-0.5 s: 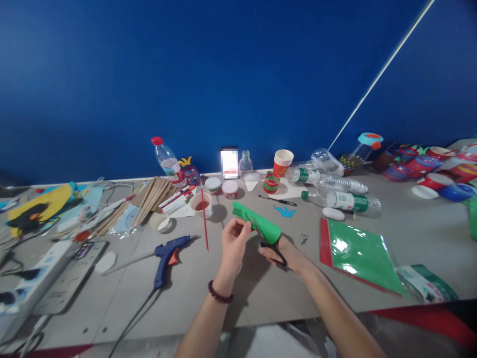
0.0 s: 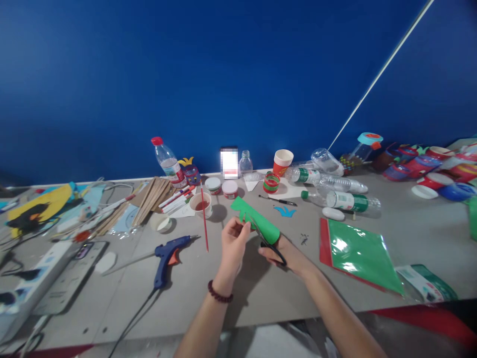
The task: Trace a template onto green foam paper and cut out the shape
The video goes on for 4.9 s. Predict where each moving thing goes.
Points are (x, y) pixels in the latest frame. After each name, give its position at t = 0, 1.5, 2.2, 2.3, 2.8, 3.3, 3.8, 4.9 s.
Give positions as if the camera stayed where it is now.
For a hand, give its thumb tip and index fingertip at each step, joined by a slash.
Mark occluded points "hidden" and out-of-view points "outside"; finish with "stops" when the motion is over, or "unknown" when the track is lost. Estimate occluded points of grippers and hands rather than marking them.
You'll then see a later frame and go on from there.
right hand: (256, 250)/(252, 237) (257, 250)/(257, 251) (257, 250)/(251, 236) (258, 250)/(251, 238) (257, 249)/(251, 229) (258, 249)/(251, 225) (257, 250)/(250, 240) (258, 246)/(253, 223)

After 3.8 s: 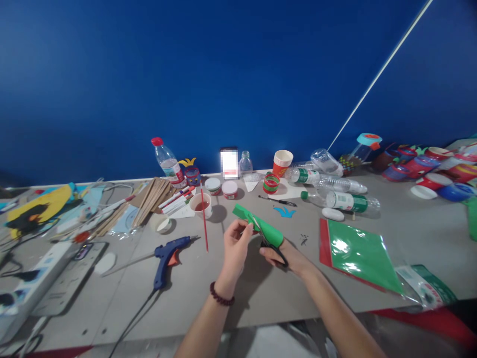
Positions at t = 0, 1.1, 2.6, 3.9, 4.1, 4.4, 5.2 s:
right hand: (257, 250)/(250, 240) (258, 247)/(253, 223) (257, 249)/(251, 232) (263, 252)/(261, 259) (262, 247)/(260, 252) stops

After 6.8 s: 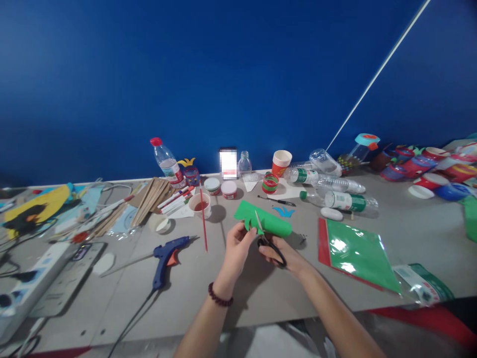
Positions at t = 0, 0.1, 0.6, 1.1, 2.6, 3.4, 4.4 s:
green foam paper sheet: (262, 220) (262, 219) (262, 219) (261, 219) (254, 220) (251, 214) (253, 213)

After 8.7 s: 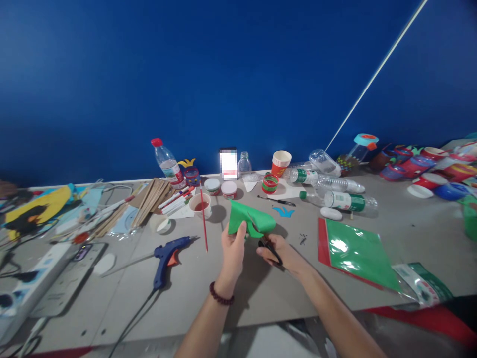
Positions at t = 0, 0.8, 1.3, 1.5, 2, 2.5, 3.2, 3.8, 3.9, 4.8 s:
green foam paper sheet: (251, 218) (252, 218) (254, 218) (254, 218) (255, 219) (256, 219) (241, 212) (241, 211) (241, 211) (242, 215)
left hand: (245, 221)/(247, 225) (249, 219)/(246, 223) (249, 219)/(247, 216) (248, 219)/(247, 216) (249, 219)/(242, 218) (250, 220)/(242, 219) (248, 220)/(239, 216) (243, 216)/(243, 219) (243, 216)/(242, 219) (247, 219)/(242, 227)

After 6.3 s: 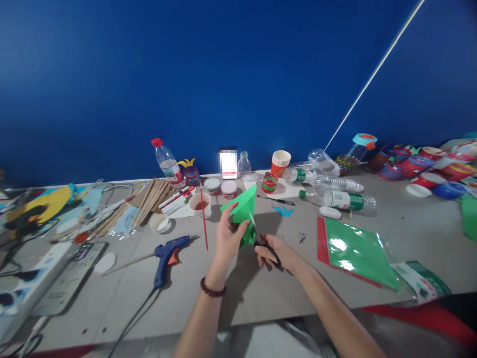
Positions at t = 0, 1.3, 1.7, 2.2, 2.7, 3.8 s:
left hand: (250, 220)/(239, 204) (255, 220)/(254, 233) (253, 220)/(252, 235) (253, 222)/(245, 236) stops

